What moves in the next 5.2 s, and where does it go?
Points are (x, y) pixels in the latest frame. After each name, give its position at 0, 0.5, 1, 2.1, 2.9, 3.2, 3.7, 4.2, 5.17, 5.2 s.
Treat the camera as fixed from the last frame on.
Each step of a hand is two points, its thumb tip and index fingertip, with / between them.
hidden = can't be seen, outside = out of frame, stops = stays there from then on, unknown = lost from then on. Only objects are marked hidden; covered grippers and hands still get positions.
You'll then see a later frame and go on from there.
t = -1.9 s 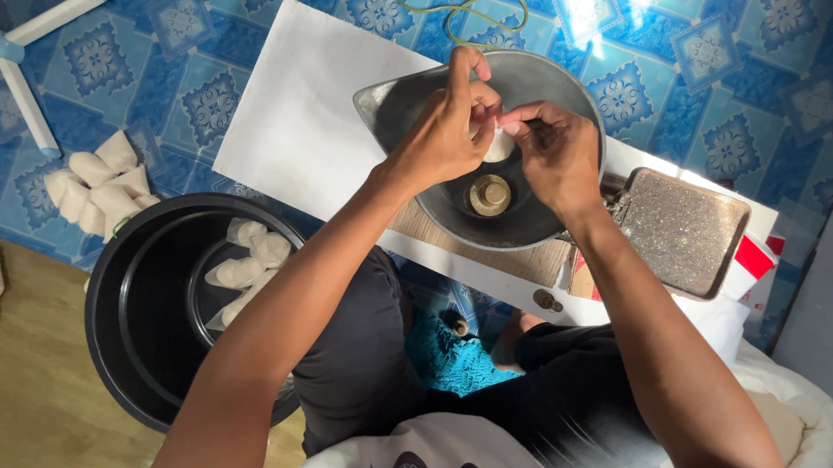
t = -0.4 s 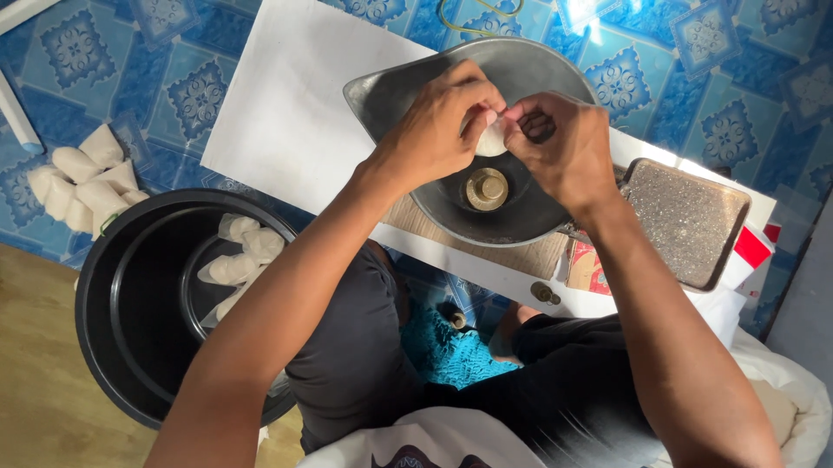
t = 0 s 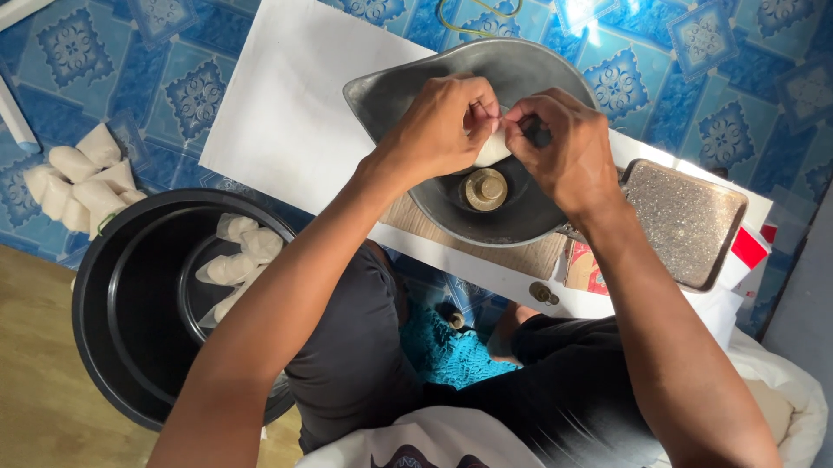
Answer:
left hand: (492, 122)/(491, 122) (492, 130)/(488, 129) (485, 125)/(485, 126) (487, 116)/(487, 123) (489, 125)/(482, 131) (486, 127)/(481, 128) (477, 116)/(485, 123) (485, 125)/(485, 123) stops

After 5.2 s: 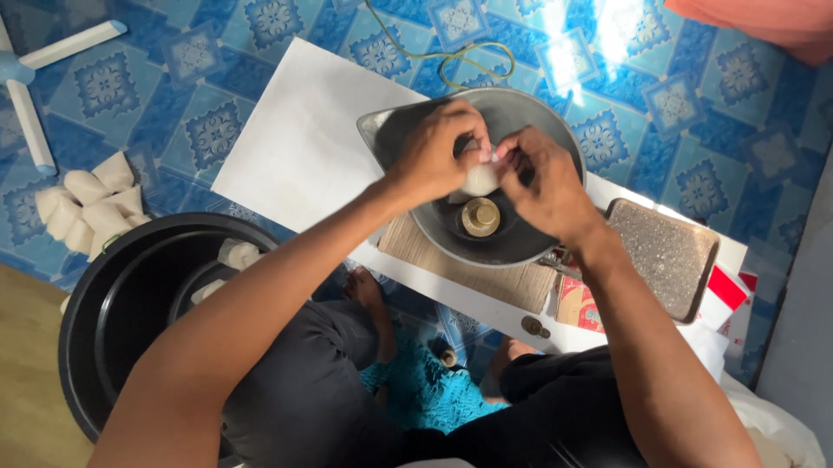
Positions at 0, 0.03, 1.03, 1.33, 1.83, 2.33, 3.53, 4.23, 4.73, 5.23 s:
small plastic bag of white granules: (479, 177) (478, 177) (493, 178) (497, 180) (495, 181) (498, 179) (492, 176) (493, 179) (488, 180) (481, 180)
left hand: (486, 153)/(482, 149) (485, 153)/(482, 150) (500, 145)/(489, 146) (514, 147)/(505, 144) (503, 157)/(503, 154) (503, 157)/(507, 156) (501, 158)/(493, 115) (484, 156)/(495, 116) (499, 155)/(486, 113) (485, 141)/(494, 152)
right hand: (499, 161)/(498, 153) (495, 162)/(496, 154) (513, 164)/(518, 172) (508, 146)/(521, 144) (517, 164)/(511, 152) (514, 153)/(515, 149) (502, 159)/(500, 151) (525, 151)/(503, 153) (498, 165)/(504, 150) (503, 163)/(506, 155)

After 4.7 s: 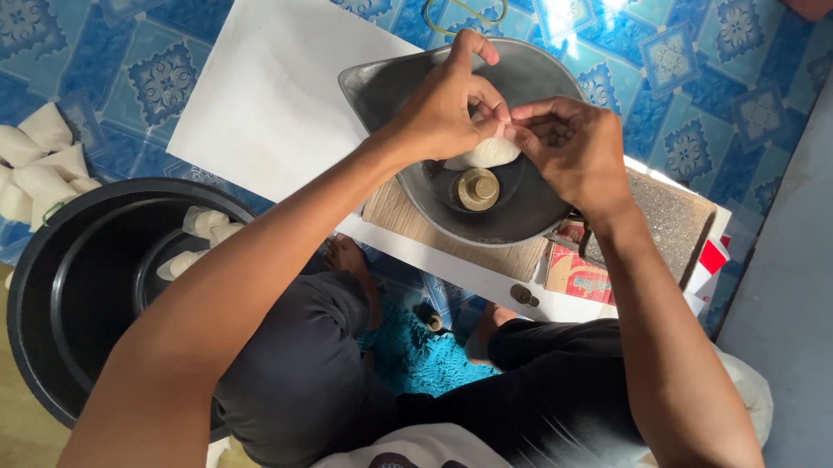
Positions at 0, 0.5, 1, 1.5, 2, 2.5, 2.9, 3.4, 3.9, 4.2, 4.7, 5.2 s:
small plastic bag of white granules: (489, 149) (481, 149) (477, 149) (478, 150) (475, 155) (485, 139) (483, 147) (486, 148) (495, 144) (497, 137) (504, 127) (506, 139)
left hand: (502, 121)/(491, 70) (487, 104)/(497, 117) (494, 132)/(495, 119) (494, 109)/(486, 122) (493, 119)/(492, 124) (477, 106)/(482, 112) (481, 110)/(495, 112) (472, 108)/(492, 124) (473, 122)/(490, 126) (471, 133)/(489, 125) (484, 122)/(485, 124) (500, 114)/(523, 119)
right hand: (502, 133)/(509, 115) (506, 129)/(510, 121) (503, 129)/(509, 123) (510, 127)/(509, 124) (520, 132)/(520, 130) (520, 150)/(517, 148) (504, 141)/(512, 136) (527, 139)/(526, 140) (522, 126)/(531, 130) (527, 119)/(533, 128) (539, 116)/(531, 103) (529, 126)/(528, 121)

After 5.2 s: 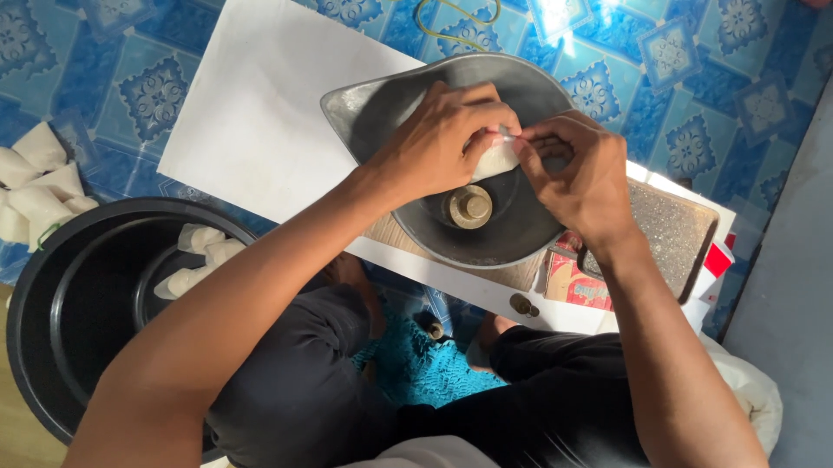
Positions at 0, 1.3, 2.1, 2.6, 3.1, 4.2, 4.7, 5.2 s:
small plastic bag of white granules: (496, 157) (493, 152) (486, 155) (503, 142) (508, 153) (511, 145) (508, 149) (502, 156)
left hand: (489, 131)/(513, 137) (482, 133)/(482, 133) (460, 130)/(479, 139) (505, 149)/(500, 115) (499, 141)/(508, 132) (488, 138)/(495, 135) (504, 139)/(499, 142) (495, 140)/(490, 148)
right hand: (519, 144)/(519, 138) (517, 137)/(515, 131) (513, 131)/(514, 132) (531, 115)/(529, 118) (522, 136)/(534, 131) (542, 128)/(529, 124) (521, 143)/(526, 134) (512, 133)/(522, 131)

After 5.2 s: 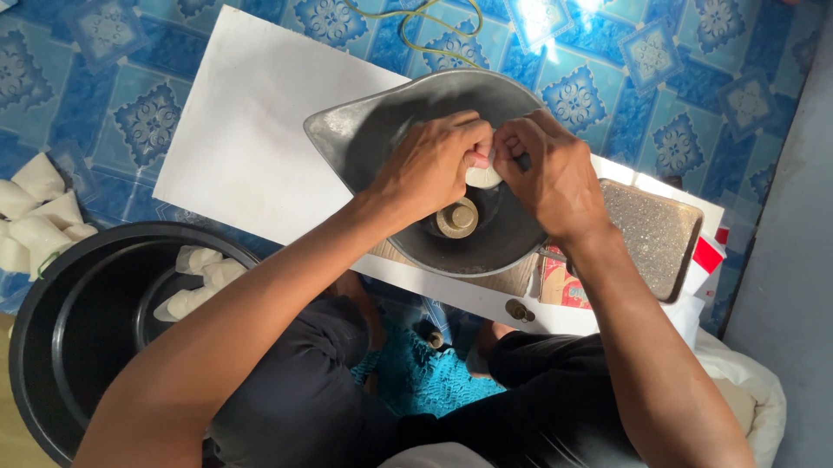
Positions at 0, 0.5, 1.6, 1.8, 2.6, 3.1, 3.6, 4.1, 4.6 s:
small plastic bag of white granules: (483, 169) (496, 152) (580, 77) (557, 134) (731, 58) (555, 182) (563, 218) (640, 115) (473, 170)
left hand: (476, 153)/(471, 162) (500, 183)/(510, 117) (444, 310)/(410, 192) (516, 249)/(595, 171) (504, 229)/(589, 91) (517, 241)/(506, 243) (524, 293)/(534, 279) (456, 272)/(438, 288) (277, 316)/(251, 300)
right hand: (492, 146)/(501, 143) (543, 110)/(532, 108) (596, 23)/(582, 44) (605, 53)/(542, 93) (623, 71)/outside (618, 100)/(534, 128) (636, 130)/(515, 156) (565, 136)/(691, 49) (465, 179)/(503, 97)

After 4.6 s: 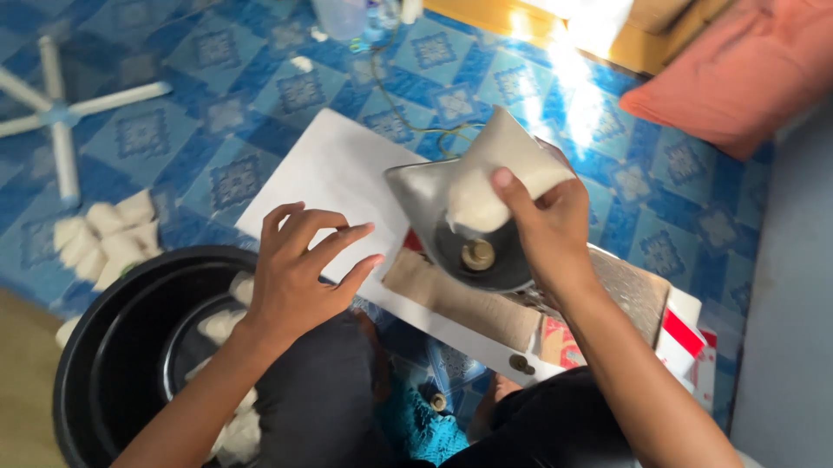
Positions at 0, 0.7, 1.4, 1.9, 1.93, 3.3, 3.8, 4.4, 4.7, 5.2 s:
small plastic bag of white granules: (504, 172) (118, 464) (85, 429) (156, 292) (158, 282) (121, 258) stops
small plastic bag of white granules: (221, 325) (221, 325) (221, 325) (221, 325) (221, 325) (221, 325) (221, 325) (195, 325) (139, 314) (127, 268)
left hand: (374, 251)/(371, 227) outside (56, 461)/(29, 443) outside/(22, 391) (28, 403)/(38, 404) (139, 438)/(74, 436) (136, 439)/(72, 438) (131, 443)/(68, 436) (123, 447)/(76, 441) (60, 444)/(35, 448)
right hand: (500, 175)/(520, 145) (34, 436)/(55, 447) (44, 458)/(95, 424) (122, 283)/(143, 278) (121, 274)/(147, 267) (108, 246)/(111, 241) (178, 304)/(181, 299) (199, 318)/(214, 314) (160, 302)/(174, 297) (160, 255)/(156, 266)

